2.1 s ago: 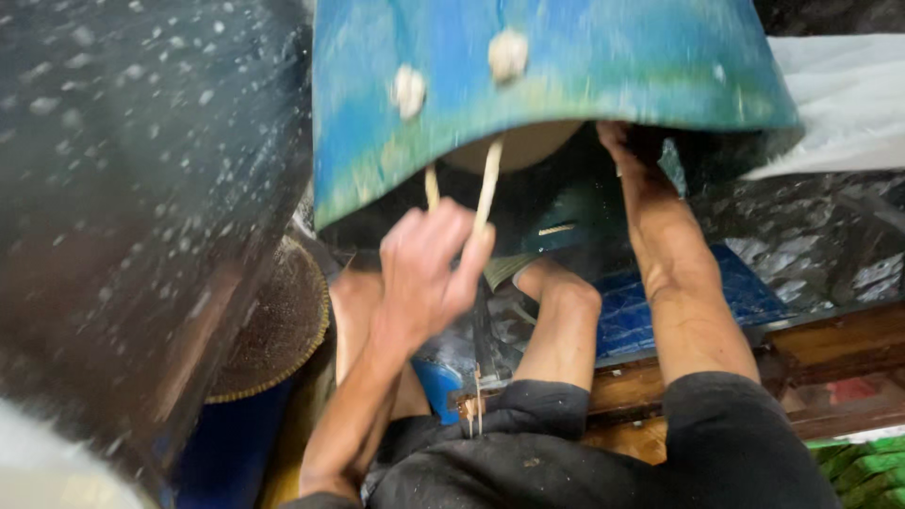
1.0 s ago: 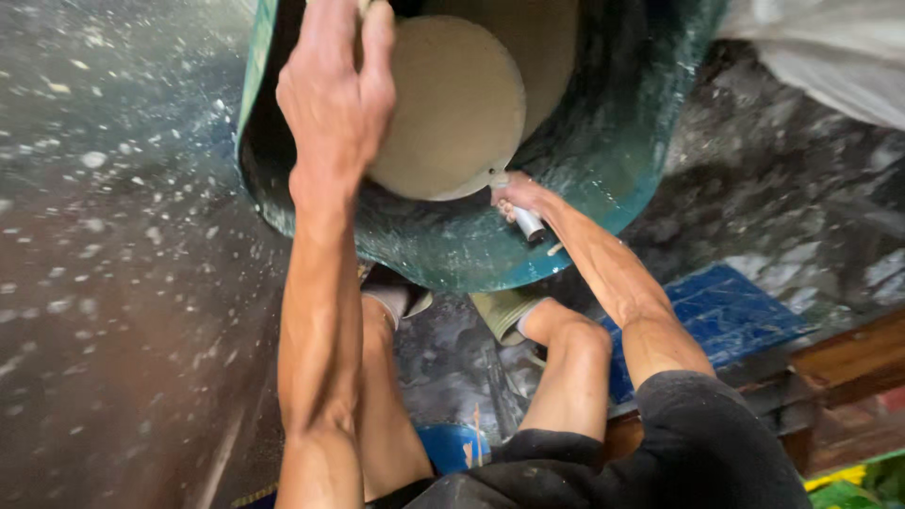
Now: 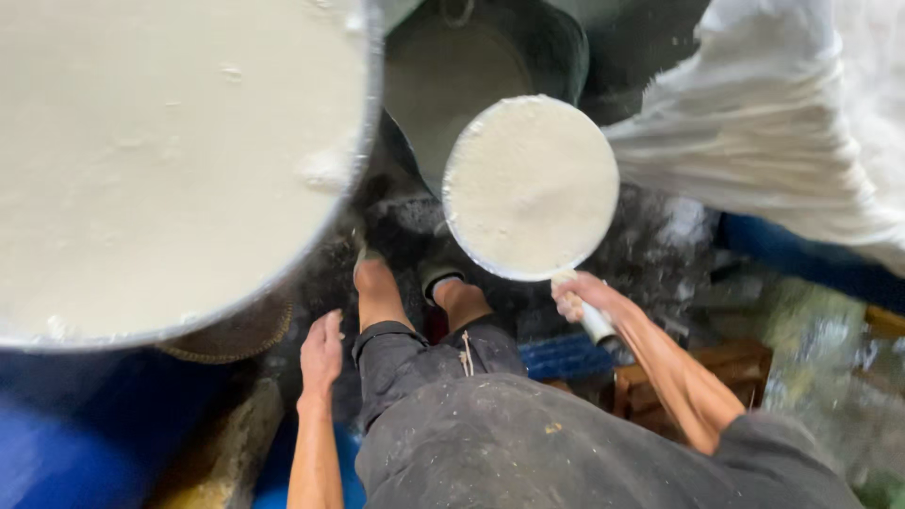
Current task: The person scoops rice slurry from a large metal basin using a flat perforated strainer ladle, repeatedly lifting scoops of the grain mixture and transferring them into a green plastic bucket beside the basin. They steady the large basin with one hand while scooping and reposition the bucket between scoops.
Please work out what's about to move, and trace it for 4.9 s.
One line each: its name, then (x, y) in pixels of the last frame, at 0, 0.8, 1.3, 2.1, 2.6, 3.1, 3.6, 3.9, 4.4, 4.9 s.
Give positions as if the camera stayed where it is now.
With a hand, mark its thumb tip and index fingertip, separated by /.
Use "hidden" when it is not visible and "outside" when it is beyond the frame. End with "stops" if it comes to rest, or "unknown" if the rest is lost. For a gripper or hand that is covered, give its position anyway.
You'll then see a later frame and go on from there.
large metal ladle: (530, 188) (325, 168) (153, 170) (66, 77) outside (278, 167) (149, 144) (185, 28) outside (214, 126)
left hand: (333, 317)/(337, 314) (232, 361)/(266, 351) (242, 382)/(280, 366) (218, 379)/(257, 360) (219, 362)/(259, 344) (225, 360)/(262, 341) (228, 382)/(265, 363) (233, 377)/(271, 356) (234, 364)/(273, 344) (233, 364)/(273, 343)
right hand: (554, 294)/(559, 291) (418, 291)/(416, 287) (280, 270)/(280, 261) (155, 163)/(165, 151) (330, 123)/(330, 126) (346, 285)/(355, 281) (233, 252)/(240, 253) (227, 148)/(230, 146) (361, 160)/(361, 166) (284, 248)/(293, 248)

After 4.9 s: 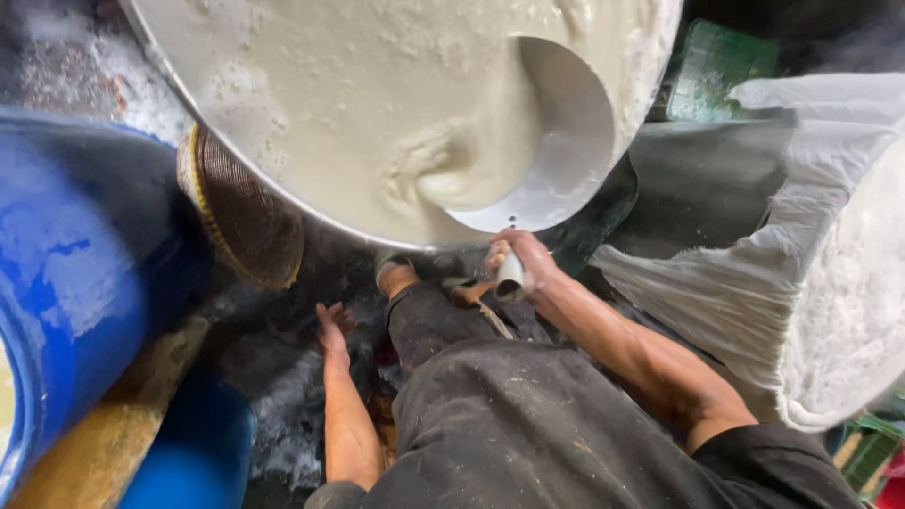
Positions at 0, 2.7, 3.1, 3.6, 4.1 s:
blue-green plastic bucket with rope handle: (601, 212) (624, 241) (605, 238) (589, 242) (581, 242)
large metal ladle: (520, 137) (574, 241) hidden hidden hidden
left hand: (315, 294)/(344, 293) (616, 222)/(606, 219) (564, 261)/(561, 258) (548, 282)/(546, 275) (547, 288)/(546, 282)
right hand: (494, 234)/(505, 239) (574, 268)/(592, 264) (552, 270)/(566, 259) (522, 287)/(529, 278) (517, 281)/(521, 274)

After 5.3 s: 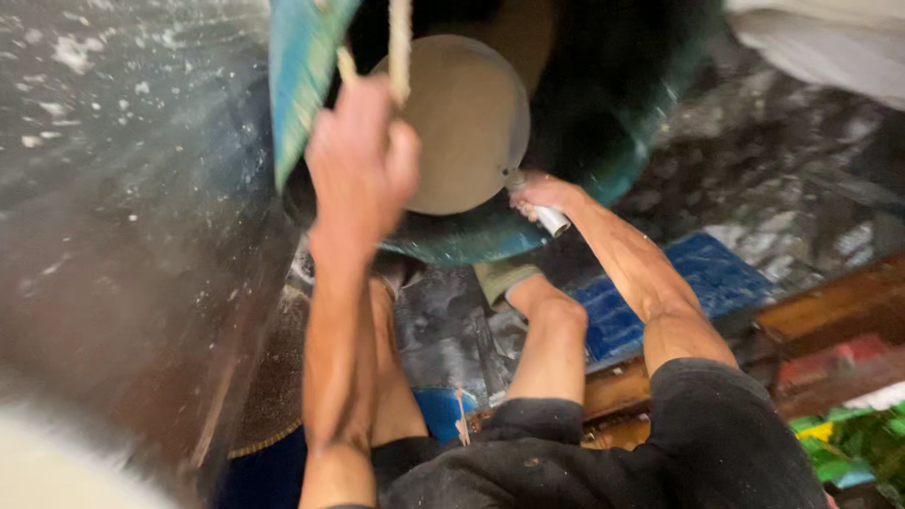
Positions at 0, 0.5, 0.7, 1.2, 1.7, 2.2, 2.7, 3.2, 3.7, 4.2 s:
blue-green plastic bucket with rope handle: (495, 106) (352, 108) (258, 110) stops
large metal ladle: (445, 124) (493, 185) (557, 187) (576, 407) outside outside outside hidden outside outside
right hand: (501, 206)/(502, 197) (567, 304)/(569, 293) (636, 361)/(642, 349) outside outside outside outside outside outside outside

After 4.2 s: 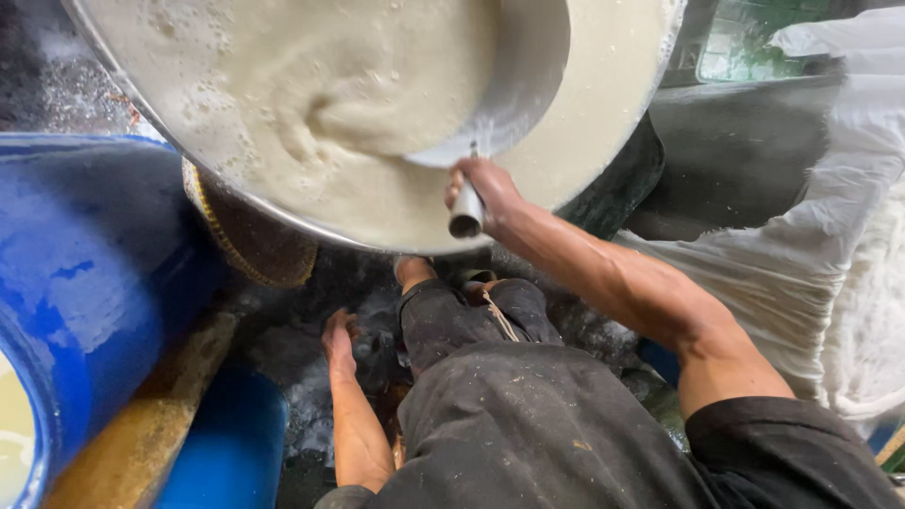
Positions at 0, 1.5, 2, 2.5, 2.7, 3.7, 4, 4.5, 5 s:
blue-green plastic bucket with rope handle: (622, 191) (640, 183) (652, 216) (666, 254) (673, 272) (564, 265) (572, 265) (663, 247) (646, 179)
large metal ladle: (460, 64) (605, 349) (615, 334) (591, 261) (584, 256) hidden hidden (535, 243) (595, 285)
left hand: (341, 305)/(347, 300) (632, 135)/(642, 104) unknown
right hand: (457, 165)/(458, 167) (564, 354)/(558, 350) (569, 353)/(563, 348) (585, 298)/(590, 296) (580, 275)/(601, 276) (532, 279)/(539, 279) (533, 281)/(535, 281) (522, 293)/(525, 291) (566, 340)/(565, 336)

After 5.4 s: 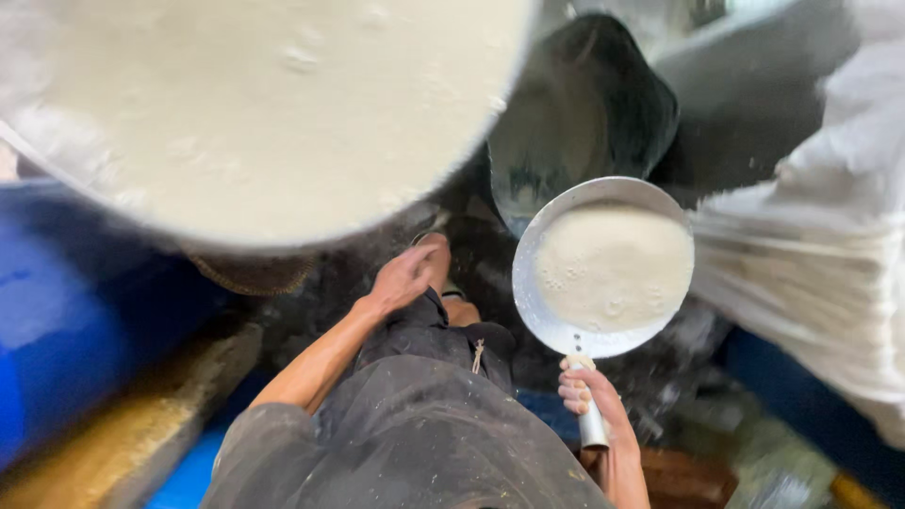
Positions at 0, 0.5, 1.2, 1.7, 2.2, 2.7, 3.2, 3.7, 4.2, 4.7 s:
large metal ladle: (604, 266) (460, 171) (212, 62) outside (472, 100) (321, 115) (445, 30) (463, 130) (325, 97) (498, 16)
left hand: (429, 265)/(436, 241) (299, 288)/(295, 278) (261, 322)/(265, 314) (271, 311)/(277, 304) (220, 280)/(227, 272) (250, 319)/(268, 323) (252, 315)/(268, 323) (238, 271)/(255, 272) (216, 291)/(231, 290) (227, 279)/(241, 277)
right hand: (570, 371)/(567, 364) (480, 294)/(477, 289) (268, 173)/(274, 170) (403, 44)/(404, 44) (463, 223)/(463, 226) (337, 218)/(345, 223) (406, 111)/(408, 111) (438, 249)/(441, 251) (337, 204)/(339, 209) (458, 154)/(457, 156)

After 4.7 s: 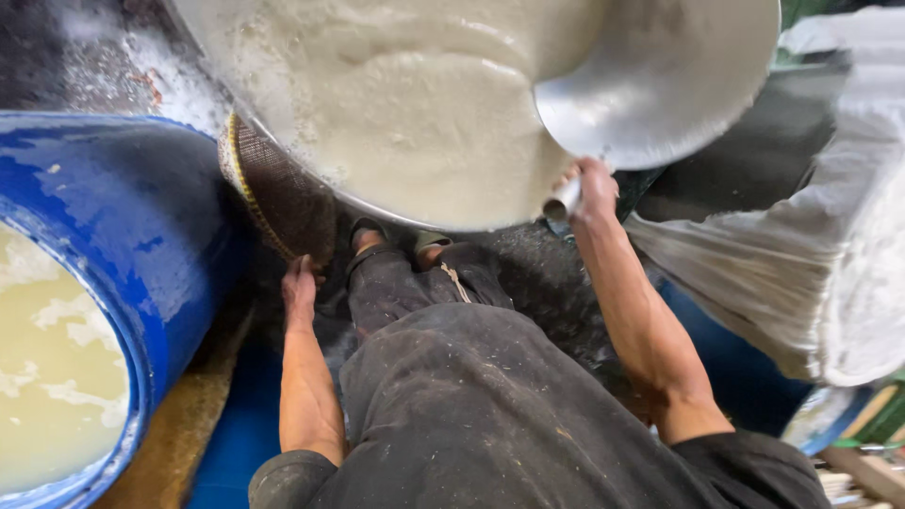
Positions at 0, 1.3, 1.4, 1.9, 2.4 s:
large metal ladle: (655, 64) (654, 44) (692, 50) (547, 152) (505, 38)
left hand: (307, 251)/(313, 249) (290, 253)/(292, 250) (292, 246)/(294, 243) (295, 239)/(304, 239) (289, 264)/(292, 261)
right hand: (577, 163)/(578, 164) (571, 119)/(572, 119) (598, 146)/(599, 145) (518, 237)/(525, 240) (476, 144)/(476, 149)

